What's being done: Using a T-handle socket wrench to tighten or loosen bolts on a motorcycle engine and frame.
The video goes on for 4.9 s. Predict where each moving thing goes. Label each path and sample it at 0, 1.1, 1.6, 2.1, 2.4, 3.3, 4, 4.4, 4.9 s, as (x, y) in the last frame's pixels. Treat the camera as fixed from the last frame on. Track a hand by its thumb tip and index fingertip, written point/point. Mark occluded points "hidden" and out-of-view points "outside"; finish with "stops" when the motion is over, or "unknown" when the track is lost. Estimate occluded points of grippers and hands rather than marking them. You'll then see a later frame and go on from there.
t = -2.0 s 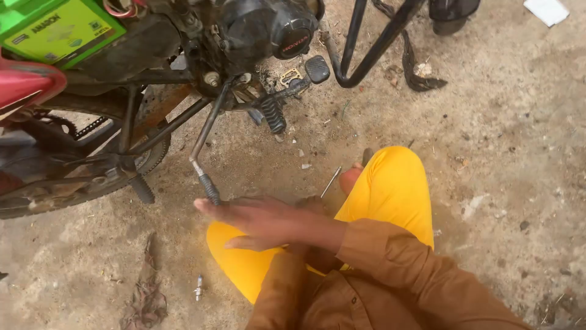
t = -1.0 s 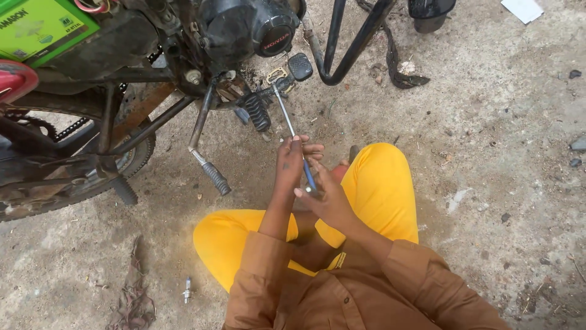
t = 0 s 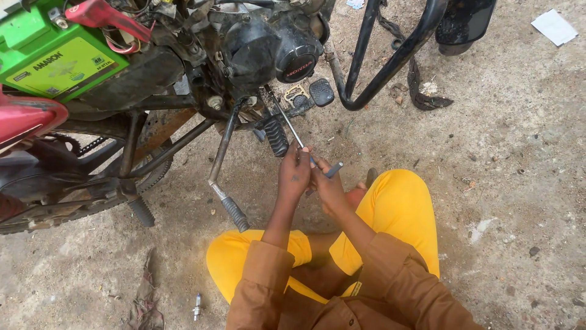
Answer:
blue T-handle socket wrench: (299, 140) (295, 134) (315, 125) (305, 135) (299, 142) (313, 145) (300, 153) (292, 137) (300, 152)
left hand: (306, 149)/(300, 137) (343, 161)/(350, 166) (347, 150)/(352, 146) unknown

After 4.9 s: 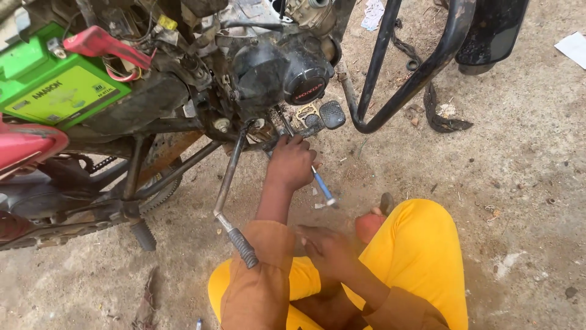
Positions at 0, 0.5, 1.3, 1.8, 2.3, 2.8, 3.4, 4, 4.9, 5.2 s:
left hand: (316, 166)/(307, 162) (325, 167)/(311, 159) (322, 165)/(311, 152) (322, 163)/(307, 148) (320, 162)/(306, 145) (320, 159)/(306, 142) (316, 163)/(302, 142) (316, 159)/(302, 141) stops
right hand: (313, 234)/(305, 224) (327, 233)/(325, 211) (339, 223)/(344, 207) (318, 242)/(320, 220) (322, 236)/(314, 220) (322, 226)/(322, 211) (349, 217)/(357, 190) (330, 232)/(320, 217) (337, 227)/(332, 214) (327, 228)/(325, 210)

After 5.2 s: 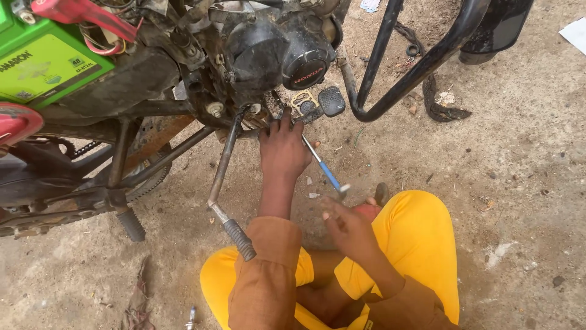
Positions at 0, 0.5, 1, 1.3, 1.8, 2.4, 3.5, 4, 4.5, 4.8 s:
blue T-handle socket wrench: (312, 151) (311, 150) (308, 149) (310, 154) (306, 149) (308, 141) stops
left hand: (314, 146)/(297, 125) (315, 145)/(298, 121) (313, 142)/(296, 123) (314, 153)/(307, 138) (320, 153)/(310, 145) (323, 144)/(312, 137) (319, 140)/(309, 133) stops
right hand: (326, 217)/(324, 199) (330, 215)/(333, 192) (336, 203)/(355, 179) (328, 197)/(336, 179) (323, 197)/(348, 181) (334, 200)/(356, 179) (336, 193)/(353, 173) (361, 188)/(353, 186) (333, 198)/(358, 174) (365, 187)/(346, 200)

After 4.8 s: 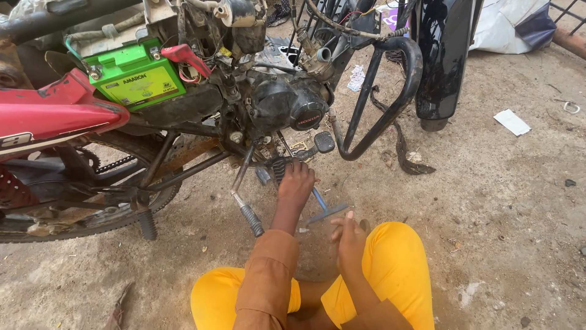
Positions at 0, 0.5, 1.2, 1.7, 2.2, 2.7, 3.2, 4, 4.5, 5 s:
blue T-handle socket wrench: (305, 176) (312, 180) (319, 175) (315, 175) (311, 176) stops
left hand: (316, 181)/(305, 173) (314, 180)/(306, 176) (332, 188)/(317, 171) (333, 182)/(315, 165) (328, 178)/(309, 165) (327, 174)/(307, 168) (330, 175)/(307, 169) (324, 173)/(310, 171) (324, 176)/(310, 174) (324, 182)/(309, 173)
right hand: (351, 218)/(335, 229) (327, 226)/(343, 209) (327, 221)/(333, 206) (328, 225)/(336, 208) (328, 223)/(332, 206) (329, 222)/(332, 205) (330, 224)/(333, 206) (331, 217)/(330, 199) (338, 212)/(323, 222) (337, 216)/(327, 221)

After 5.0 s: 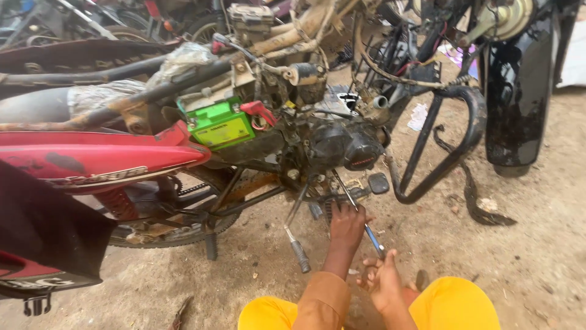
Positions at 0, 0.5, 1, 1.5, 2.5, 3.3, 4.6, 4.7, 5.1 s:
left hand: (373, 219)/(358, 208) (372, 216)/(356, 206) (364, 214)/(358, 202) (368, 217)/(362, 208) (360, 232)/(365, 218) (359, 232)/(362, 223) (353, 229)/(356, 221) stops
right hand: (387, 256)/(376, 259) (366, 263)/(388, 259) (408, 259)/(388, 271) (400, 255)/(415, 245) (368, 251)/(368, 238) (367, 250)/(369, 236) (358, 257)/(363, 239) (360, 257)/(363, 239) (368, 249)/(365, 239)

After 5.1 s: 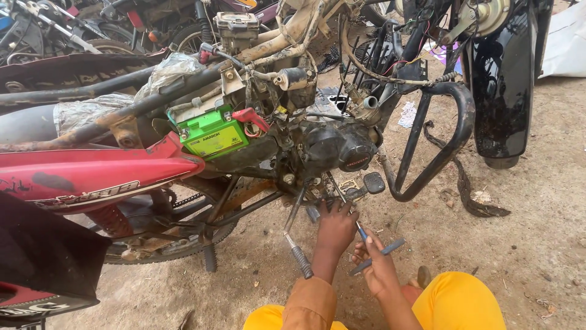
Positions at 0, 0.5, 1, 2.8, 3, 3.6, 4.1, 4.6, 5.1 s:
blue T-handle socket wrench: (349, 209) (355, 208) (357, 206) (351, 201) (359, 196) (352, 212) (348, 216) stops
left hand: (354, 222)/(355, 217) (357, 218)/(357, 214) (358, 214)/(358, 212) (359, 229)/(329, 210) (388, 241)/(382, 234) (372, 257)/(374, 247) (363, 258)/(364, 254) (367, 258)/(357, 262) (362, 262)/(357, 264)
right hand: (368, 240)/(364, 230) (390, 248)/(395, 248) (382, 256)/(388, 255) unknown

